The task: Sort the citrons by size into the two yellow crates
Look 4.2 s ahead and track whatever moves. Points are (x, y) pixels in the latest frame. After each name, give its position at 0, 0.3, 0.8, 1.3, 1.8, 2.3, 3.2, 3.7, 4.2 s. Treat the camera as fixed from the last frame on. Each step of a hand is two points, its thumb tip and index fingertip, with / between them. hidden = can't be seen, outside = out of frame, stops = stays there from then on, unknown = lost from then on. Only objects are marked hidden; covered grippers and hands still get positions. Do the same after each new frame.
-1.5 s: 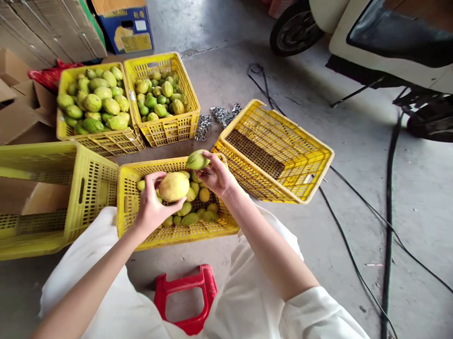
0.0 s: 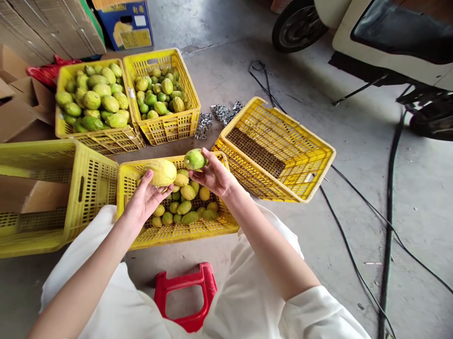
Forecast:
large yellow citron: (161, 172) (162, 175) (163, 172) (166, 172) (158, 174) (155, 175) (156, 176) (142, 186) (142, 192)
small green citron: (195, 159) (193, 160) (193, 160) (192, 163) (192, 164) (192, 161) (189, 162) (180, 164) hidden
left hand: (156, 165)/(156, 167) (161, 171)/(156, 169) (156, 167)/(157, 166) (156, 172)/(157, 163) (152, 169)/(158, 166) (146, 169)/(154, 169) (152, 168)/(152, 169) (142, 176)/(140, 180) (141, 182)/(139, 187)
right hand: (196, 147)/(196, 154) (194, 151)/(198, 152) (195, 154)/(196, 154) (195, 154)/(195, 157) (192, 155)/(195, 156) (196, 154)/(198, 155) (190, 160)/(189, 156) (179, 152)/(182, 154) (184, 207)/(189, 205)

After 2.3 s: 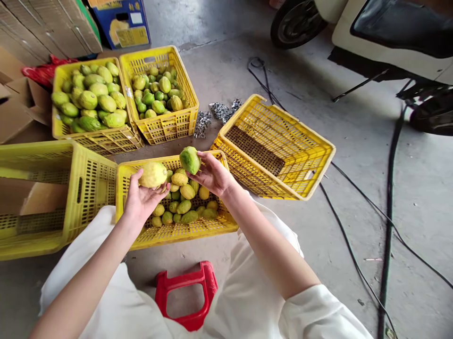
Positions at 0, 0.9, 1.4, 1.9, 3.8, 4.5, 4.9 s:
large yellow citron: (153, 175) (155, 177) (144, 186) (144, 191) (63, 122) stops
small green citron: (190, 160) (187, 162) (178, 164) hidden hidden hidden hidden
left hand: (143, 169)/(152, 169) (150, 169)/(150, 170) (140, 176)/(138, 180) (140, 183)/(137, 188) (114, 156)/(108, 148) (167, 225)/(167, 215) (169, 228)/(168, 214)
right hand: (194, 153)/(196, 154) (187, 160)/(187, 155) (177, 152)/(180, 153) (183, 206)/(188, 205) (195, 221)/(193, 219) (192, 218)/(191, 219) (190, 219)/(192, 218)

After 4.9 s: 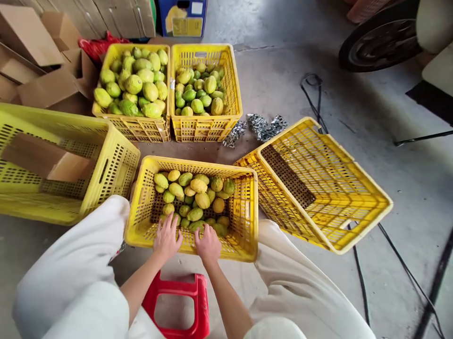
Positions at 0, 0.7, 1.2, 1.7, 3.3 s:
left hand: (176, 230)/(178, 216) (180, 235)/(181, 216) (181, 234)/(181, 216) (182, 234)/(182, 218) (176, 213)/(173, 206)

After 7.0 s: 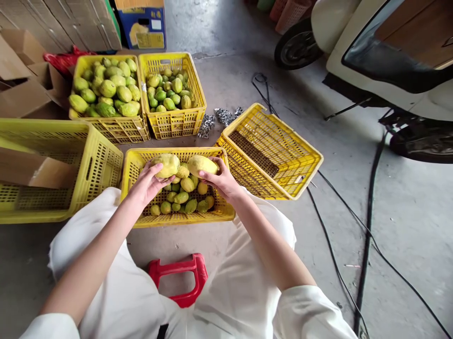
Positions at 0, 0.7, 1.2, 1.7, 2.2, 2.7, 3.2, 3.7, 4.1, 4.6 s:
long bumpy yellow-green citron: (202, 167) (209, 160) (212, 157) (208, 159) (209, 156) (212, 155) (214, 155) (215, 158) (212, 157) (219, 152)
left hand: (164, 163)/(160, 161) (164, 165)/(162, 157) (165, 163)/(162, 157) (165, 163)/(164, 158) (159, 159)/(161, 158) (158, 158)/(159, 157) (157, 159)/(158, 155) (153, 159)/(163, 159) (154, 157)/(159, 157) (157, 159)/(159, 158)
right hand: (198, 172)/(206, 161) (208, 168)/(213, 153) (209, 165)/(217, 150) (208, 165)/(211, 153) (211, 162)/(214, 156) (210, 160)/(218, 151) (219, 152)/(217, 152) (218, 151)/(217, 153) (209, 159)/(221, 152) (219, 154)/(227, 146)

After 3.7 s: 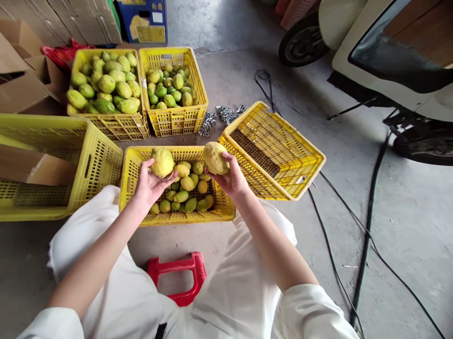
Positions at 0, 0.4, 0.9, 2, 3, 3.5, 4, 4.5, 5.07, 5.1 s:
plump yellow citron with greenish tip: (162, 162) (162, 160) (164, 161) (168, 163) (168, 164) stops
long bumpy yellow-green citron: (216, 157) (213, 157) (221, 152) (209, 158) (208, 162) (218, 155) (210, 158) (207, 160) (214, 157) (213, 157)
left hand: (153, 158)/(163, 158) (154, 156)/(159, 156) (156, 157)/(159, 156) (163, 161)/(164, 158) (164, 161)/(165, 162) (163, 161)/(165, 161) (169, 165)/(168, 162) stops
right hand: (220, 151)/(218, 152) (210, 159)/(222, 151) (221, 153)/(229, 145) (209, 161)/(215, 152) (211, 159)/(216, 152) (223, 150)/(222, 150) (216, 154)/(213, 153) (212, 155)/(208, 156) (220, 149)/(214, 153) (219, 149)/(214, 153)

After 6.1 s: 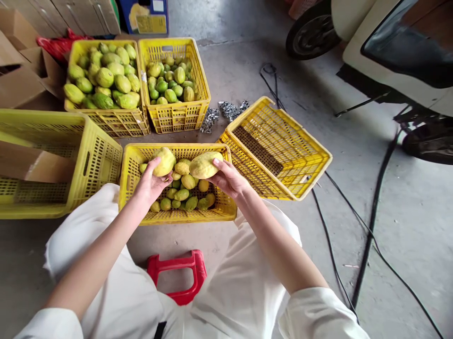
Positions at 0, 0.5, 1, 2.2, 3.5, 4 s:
plump yellow citron with greenish tip: (163, 162) (154, 157) (143, 149) (136, 165) hidden hidden
left hand: (162, 156)/(162, 158) (155, 153)/(151, 153) (137, 146)/(138, 146) (133, 160)/(133, 164) unknown

